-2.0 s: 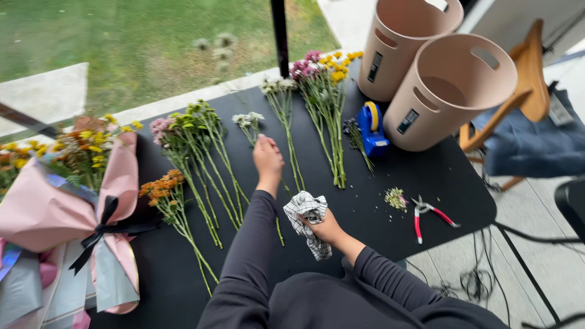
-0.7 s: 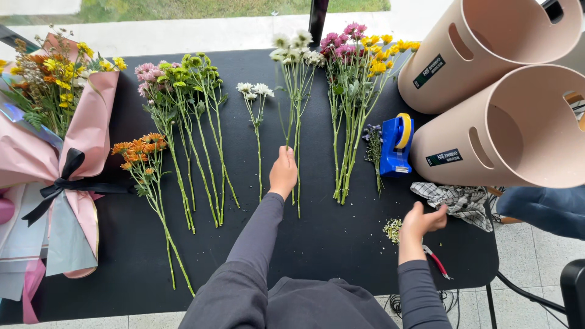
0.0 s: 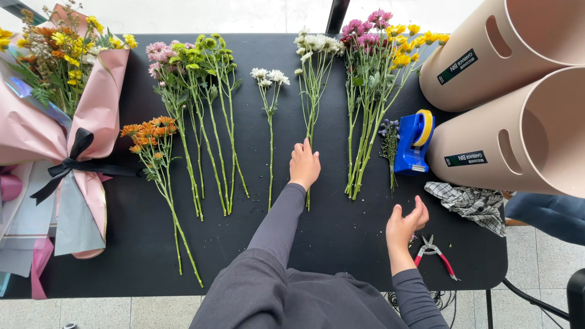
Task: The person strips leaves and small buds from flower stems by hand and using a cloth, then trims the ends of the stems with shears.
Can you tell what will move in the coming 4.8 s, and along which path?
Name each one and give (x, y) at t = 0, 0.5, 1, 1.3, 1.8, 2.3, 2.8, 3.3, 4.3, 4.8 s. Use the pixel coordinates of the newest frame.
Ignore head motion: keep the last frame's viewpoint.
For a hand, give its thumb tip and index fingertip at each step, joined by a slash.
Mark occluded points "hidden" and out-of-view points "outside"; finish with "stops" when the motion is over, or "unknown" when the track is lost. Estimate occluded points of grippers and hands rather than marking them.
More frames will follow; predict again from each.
checkered cloth: (470, 204) (470, 204) (455, 187) (425, 203) (310, 229) (302, 240) (291, 263) (405, 246) (449, 191) (449, 191)
white daisy flower stem: (271, 142) (268, 148) (264, 143) (282, 137) (309, 133) (305, 145) (282, 141) (274, 143) (280, 140) (268, 133)
left hand: (316, 154)/(307, 141) (272, 182)/(267, 173) (275, 187)/(279, 183) (295, 184)/(297, 177) (313, 189)/(316, 179) (307, 210)/(318, 211) (286, 193)/(297, 202) (287, 192)/(299, 202) (285, 184)/(297, 194) (267, 179)/(278, 191)
right hand: (396, 208)/(417, 197) (421, 225)/(440, 216) (462, 201)/(469, 187) (422, 214)/(442, 206) (307, 232)/(313, 217) (295, 246)/(305, 231) (288, 273)/(303, 251) (401, 242)/(417, 232) (335, 250)/(353, 231) (321, 242)/(338, 223)

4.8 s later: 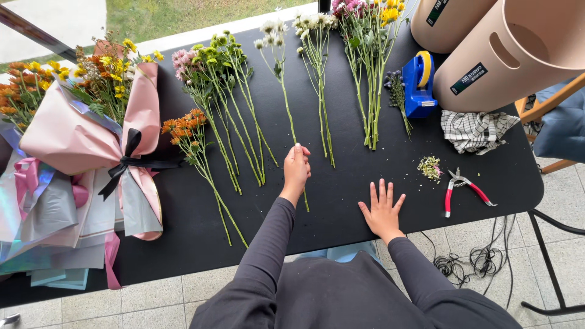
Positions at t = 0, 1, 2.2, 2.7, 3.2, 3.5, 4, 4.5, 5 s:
red-handled shears: (462, 188) (462, 188) (471, 193) (460, 195) (446, 201) (447, 197) (449, 191) (440, 189) (440, 189)
white daisy flower stem: (289, 114) (302, 95) (292, 135) (329, 149) (340, 161) (349, 169) (361, 183) (355, 196) (354, 197)
left hand: (297, 145)/(309, 154) (308, 128)/(321, 138) (330, 164)/(342, 164) (383, 159)/(372, 159) (402, 161)/(388, 162) (408, 163)/(392, 166) (423, 170)/(414, 170) (429, 176)/(419, 176) (428, 177)/(419, 177)
right hand: (359, 203)/(371, 182) (357, 201)/(367, 181) (457, 209)/(482, 188) (446, 207)/(443, 190) (431, 209)/(427, 193) (433, 200)/(429, 189) (440, 184)/(434, 182) (433, 179)/(429, 185) (433, 177)/(429, 184)

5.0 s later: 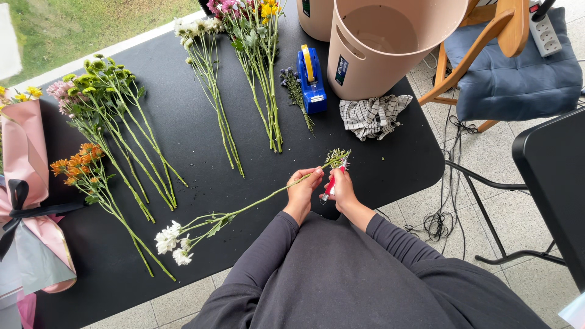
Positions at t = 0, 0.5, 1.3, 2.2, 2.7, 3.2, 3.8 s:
left hand: (322, 170)/(316, 171) (322, 170)/(316, 171) (319, 169)/(313, 170) (313, 168)/(308, 171) (309, 168)/(305, 170) (301, 165)/(296, 168) (300, 166)/(295, 169)
right hand: (330, 168)/(331, 175) (330, 165)/(329, 170) (328, 171)/(328, 174) (324, 171)/(325, 177) (325, 175)/(324, 179) (335, 182)/(332, 171) (336, 184)/(332, 174)

